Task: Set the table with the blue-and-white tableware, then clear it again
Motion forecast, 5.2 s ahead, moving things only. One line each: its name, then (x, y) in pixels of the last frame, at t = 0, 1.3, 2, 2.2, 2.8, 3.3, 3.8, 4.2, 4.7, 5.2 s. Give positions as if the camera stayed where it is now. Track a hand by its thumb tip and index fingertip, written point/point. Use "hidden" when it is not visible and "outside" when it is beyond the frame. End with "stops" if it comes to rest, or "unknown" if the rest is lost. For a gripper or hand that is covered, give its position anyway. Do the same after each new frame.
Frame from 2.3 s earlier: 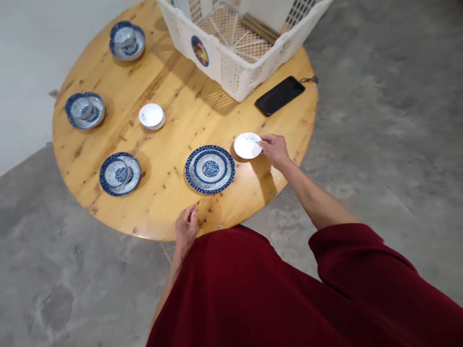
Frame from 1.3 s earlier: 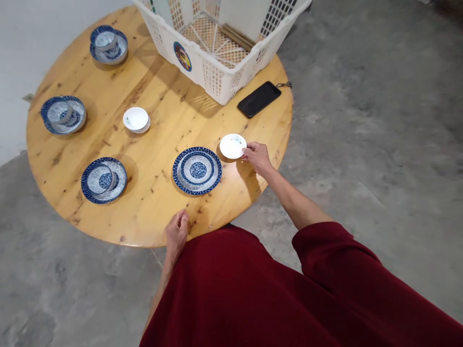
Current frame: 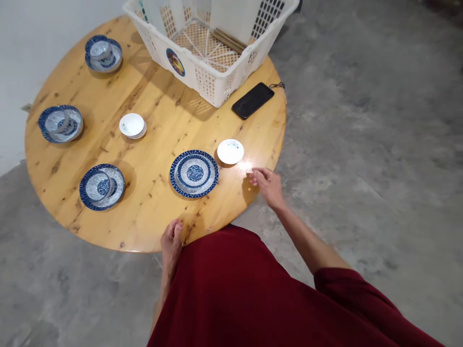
small white dish: (132, 124) (132, 124) (132, 124) (132, 124) (137, 131) (140, 134) (137, 193) (139, 197) stops
left hand: (178, 225)/(180, 221) (101, 299)/(110, 287) (74, 268)/(88, 257) (67, 253)/(81, 246) (63, 225)/(76, 223) (64, 211)/(76, 208) (73, 208)/(86, 205) stops
right hand: (253, 171)/(251, 172) (142, 272)/(137, 272) (130, 200)/(132, 196) (136, 158)/(138, 160) (145, 134)/(147, 137) (148, 135)/(149, 141) (146, 197)/(147, 200) (147, 201)/(148, 204) (145, 200)/(148, 201) (145, 200)/(148, 199)

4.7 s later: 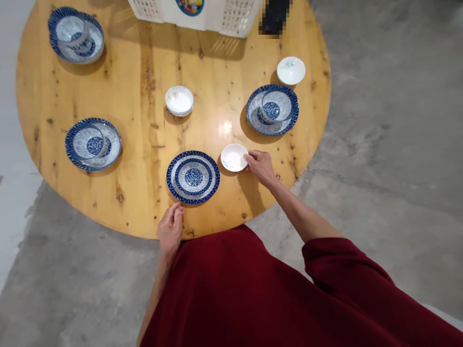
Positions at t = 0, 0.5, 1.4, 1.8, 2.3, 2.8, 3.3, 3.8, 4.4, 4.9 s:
left hand: (178, 209)/(180, 204) (178, 209)/(181, 204) (178, 209)/(181, 205) (178, 212)/(181, 207) (168, 220)/(171, 214) (153, 236)/(157, 228) (168, 261)/(171, 251) (180, 277)/(182, 264) (102, 292)/(109, 276) (85, 277)/(98, 264)
right hand: (245, 157)/(243, 160) (244, 158)/(240, 159) (246, 157)/(240, 155) (249, 158)/(245, 159) (254, 183)/(250, 182) (233, 219)/(232, 216) (233, 241)/(230, 235) (234, 248)/(229, 242) (172, 261)/(169, 256) (144, 259)/(142, 253)

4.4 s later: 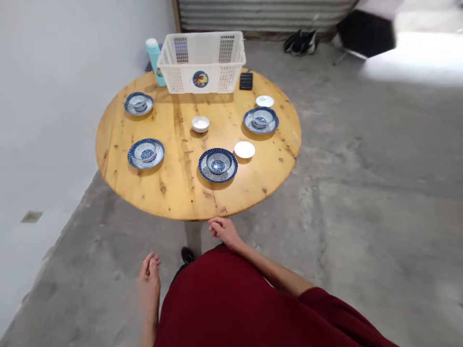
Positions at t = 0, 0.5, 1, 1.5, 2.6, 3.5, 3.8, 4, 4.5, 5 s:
small white dish: (200, 123) (200, 123) (200, 123) (200, 123) (201, 125) (187, 140) (181, 166) (178, 168) stops
left hand: (154, 258)/(156, 254) (140, 245)/(146, 241) (135, 212)/(139, 213) (163, 170)/(167, 172) (195, 130)/(195, 125) (178, 146)/(173, 135) (172, 172)/(171, 164) (170, 173)/(169, 166) stops
right hand: (214, 225)/(209, 225) (191, 221)/(187, 219) (249, 146)/(246, 145) (208, 126)/(207, 128) (207, 127)/(208, 127) (193, 143)/(196, 140) (186, 168)/(188, 165) (183, 170)/(185, 168) stops

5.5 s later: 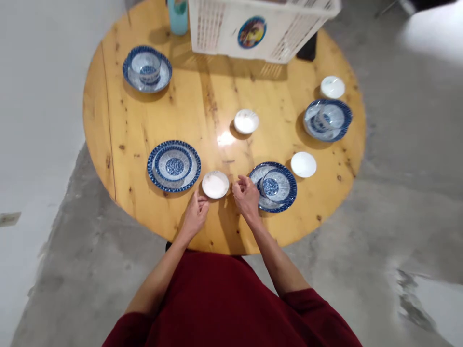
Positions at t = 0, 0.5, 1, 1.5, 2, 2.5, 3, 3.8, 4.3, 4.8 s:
small white dish: (246, 121) (246, 121) (230, 132) (133, 212) (93, 224) (91, 169) (118, 131) (144, 109) stops
left hand: (208, 202)/(200, 188) (190, 206)/(189, 202) (191, 210)/(191, 206) (119, 223)/(128, 209) (79, 229)/(95, 218) (81, 171)/(92, 165) (107, 131)/(119, 130) (135, 106)/(143, 108) stops

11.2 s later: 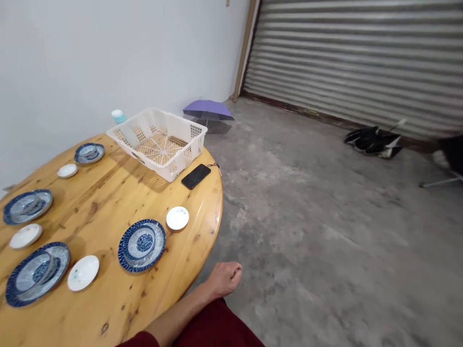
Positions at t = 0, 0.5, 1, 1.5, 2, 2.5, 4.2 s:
bundle of wooden chopsticks: (178, 142) (178, 142) (178, 142) (178, 142) (181, 145) (184, 149) (169, 120)
left hand: (236, 272)/(242, 276) (222, 230)/(227, 231) (211, 207)/(213, 209) (206, 205)/(206, 208) (205, 211)/(209, 214) (203, 212)/(206, 214) (192, 215)/(191, 217)

